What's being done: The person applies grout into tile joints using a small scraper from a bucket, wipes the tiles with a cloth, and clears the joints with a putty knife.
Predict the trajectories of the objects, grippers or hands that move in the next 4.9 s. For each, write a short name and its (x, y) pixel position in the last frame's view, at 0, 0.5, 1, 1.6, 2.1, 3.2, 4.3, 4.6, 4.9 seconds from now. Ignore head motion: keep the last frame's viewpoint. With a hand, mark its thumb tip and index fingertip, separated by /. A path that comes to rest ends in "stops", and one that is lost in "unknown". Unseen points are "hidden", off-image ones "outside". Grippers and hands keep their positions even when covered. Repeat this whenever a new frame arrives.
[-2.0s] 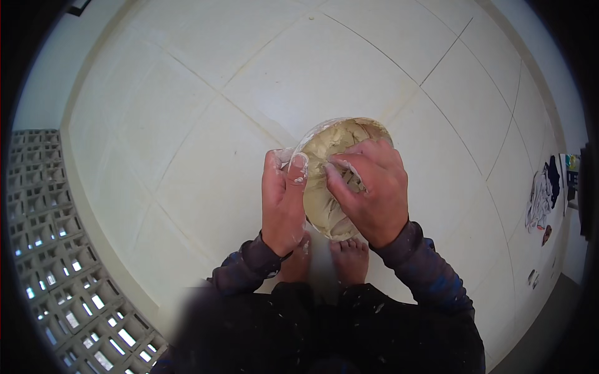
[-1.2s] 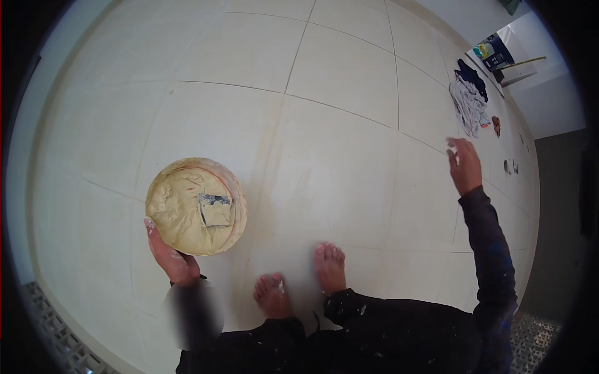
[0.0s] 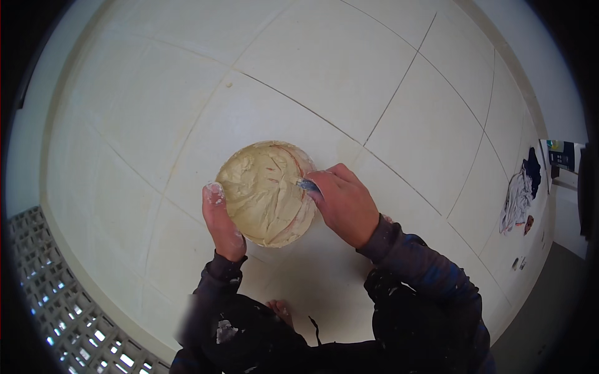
small round bucket of grout: (266, 194) (248, 206) (249, 263) (279, 260) (281, 255) (277, 264) stops
small blue grout scraper: (308, 186) (270, 225) (235, 68) (239, 79) (266, 101) (215, 79) (229, 83) (271, 100) (235, 72)
left hand: (215, 186)/(227, 190) (195, 220)/(208, 212) (209, 305)/(213, 277) (228, 293)/(245, 282) (227, 286)/(243, 275) (227, 297)/(241, 283) stops
right hand: (309, 196)/(306, 178) (278, 231)/(266, 219) (239, 63)/(229, 60) (244, 69)/(233, 76) (279, 96)/(264, 101) (223, 72)/(213, 77) (239, 77)/(225, 81) (285, 99)/(274, 102) (245, 69)/(234, 69)

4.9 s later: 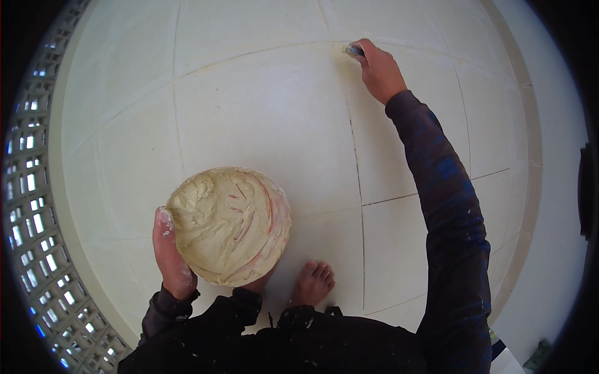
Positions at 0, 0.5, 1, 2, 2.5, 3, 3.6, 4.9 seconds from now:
small round bucket of grout: (228, 226) (226, 224) (228, 222) (226, 220) (226, 219) (225, 218) (223, 216) (213, 202)
small blue grout scraper: (353, 50) (344, 97) (344, 116) (357, 185) (363, 206) (348, 218) (341, 202) (295, 201)
left hand: (161, 215)/(182, 214) (153, 213)/(178, 207) (157, 209)/(181, 201) (153, 207)/(180, 195) (155, 206)/(179, 189) (154, 206)/(177, 187) (153, 203)/(178, 187) (149, 188)/(174, 171)
right hand: (362, 57)/(355, 48) (360, 104)/(347, 92) (348, 128)/(344, 115) (366, 199)/(363, 183) (372, 215)/(369, 199) (359, 230)/(349, 217) (349, 216)/(342, 203) (293, 214)/(297, 202)

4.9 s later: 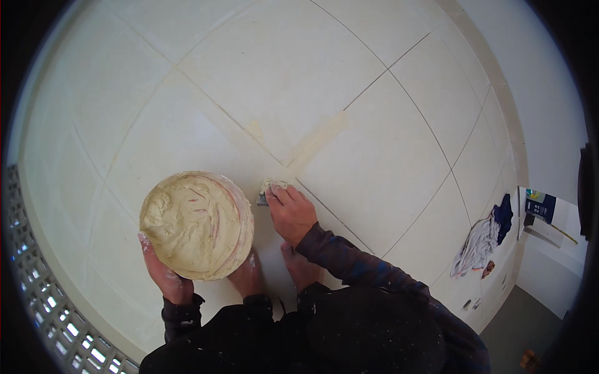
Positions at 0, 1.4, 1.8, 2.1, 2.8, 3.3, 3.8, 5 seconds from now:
small round bucket of grout: (197, 225) (194, 221) (193, 225) (192, 232) (188, 235) (189, 231) (188, 231) (191, 237)
small blue grout scraper: (269, 192) (272, 229) (388, 106) (329, 180) (328, 194) (386, 108) (307, 221) (347, 179)
left hand: (142, 237)/(157, 216) (144, 239)/(153, 217) (147, 244)/(150, 219) (154, 257)/(148, 229) (149, 266)/(142, 233) (146, 251)/(141, 225) (153, 254)/(142, 226) (158, 259)/(147, 234)
right hand: (274, 204)/(270, 191) (285, 233)/(279, 221) (385, 108)/(388, 98) (334, 196)/(332, 185) (339, 211)/(334, 192) (386, 115)/(389, 105) (320, 234)/(314, 218) (354, 184)/(353, 171)

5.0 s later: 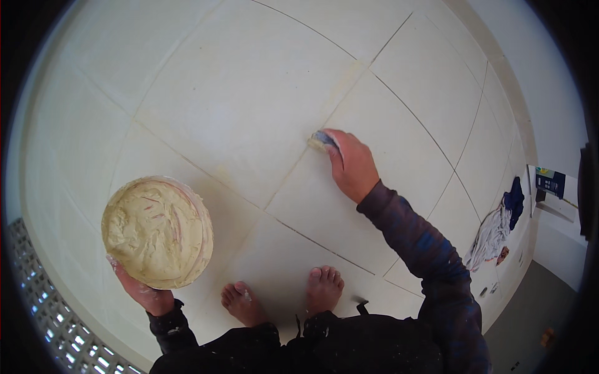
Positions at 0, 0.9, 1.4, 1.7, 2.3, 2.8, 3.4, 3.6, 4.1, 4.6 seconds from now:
small round bucket of grout: (157, 232) (161, 229) (162, 230) (161, 229) (160, 228) (158, 226) (153, 216) (153, 212) stops
small blue grout scraper: (320, 141) (274, 207) (356, 255) (283, 189) (352, 235) (381, 263) (383, 273) (380, 262) (394, 276) (342, 249)
left hand: (128, 269)/(119, 238) (127, 268)/(122, 236) (125, 267)/(123, 242) (124, 263)/(125, 238) (124, 263)/(121, 240) (122, 261)/(118, 241) (118, 254)/(114, 234) (118, 250)/(113, 229) (117, 245)/(115, 222) (117, 244)/(114, 219)
right hand: (329, 147)/(326, 132) (294, 213)/(283, 206) (368, 258)/(357, 255) (300, 196)/(287, 187) (368, 247)/(356, 241) (391, 273)/(381, 267) (394, 281)/(380, 273) (387, 274)/(380, 262) (393, 286)/(399, 275) (342, 258)/(347, 246)

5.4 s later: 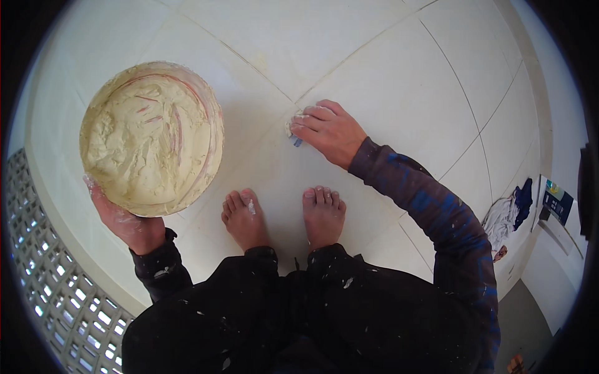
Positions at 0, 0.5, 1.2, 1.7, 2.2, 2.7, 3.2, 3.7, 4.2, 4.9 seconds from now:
small round bucket of grout: (152, 138) (146, 124) (145, 120) (151, 118) (143, 103) (137, 87) (135, 88) (130, 87) (126, 95) (127, 102)
small blue grout scraper: (297, 130) (410, 214) (385, 165) (291, 202) (378, 50) (332, 212) (278, 170) (289, 166) (409, 186) outside
left hand: (100, 185)/(102, 157) (109, 161)/(104, 133) (97, 167)/(95, 122) (97, 161)/(97, 116) (85, 156)/(91, 99) (79, 129)/(85, 93) (78, 129)/(80, 93) (74, 127)/(80, 90) (73, 136)/(76, 92) (62, 136)/(79, 95)
right hand: (311, 137)/(294, 127) (415, 224)/(414, 211) (386, 175)/(391, 166) (294, 213)/(291, 202) (384, 70)/(383, 49) (326, 217)/(336, 211) (273, 180)/(280, 171) (284, 179)/(294, 171) (408, 195)/(411, 188) outside

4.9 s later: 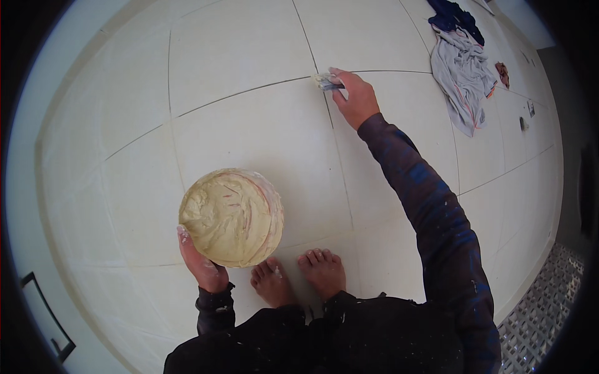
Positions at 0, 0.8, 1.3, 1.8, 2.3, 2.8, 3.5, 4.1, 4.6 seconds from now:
small round bucket of grout: (231, 218) (228, 218) (226, 216) (211, 220) (185, 200) (172, 235) (230, 373) outside outside
small blue grout scraper: (327, 82) (330, 74) (347, 218) (249, 209) (209, 210) (198, 118) (204, 108) (243, 136) (212, 153)
left hand: (181, 234)/(191, 213) (180, 234)/(190, 215) (176, 232)/(188, 216) (180, 220)/(188, 216) (153, 193)/(171, 194) (151, 252)/(160, 251) outside outside outside
right hand: (336, 88)/(334, 77) (344, 83)/(335, 74) (360, 224)/(348, 211) (259, 219)/(252, 201) (218, 226)/(211, 216) (196, 108)/(194, 108) (213, 101)/(198, 108) (251, 126)/(242, 136) (219, 139)/(208, 152)

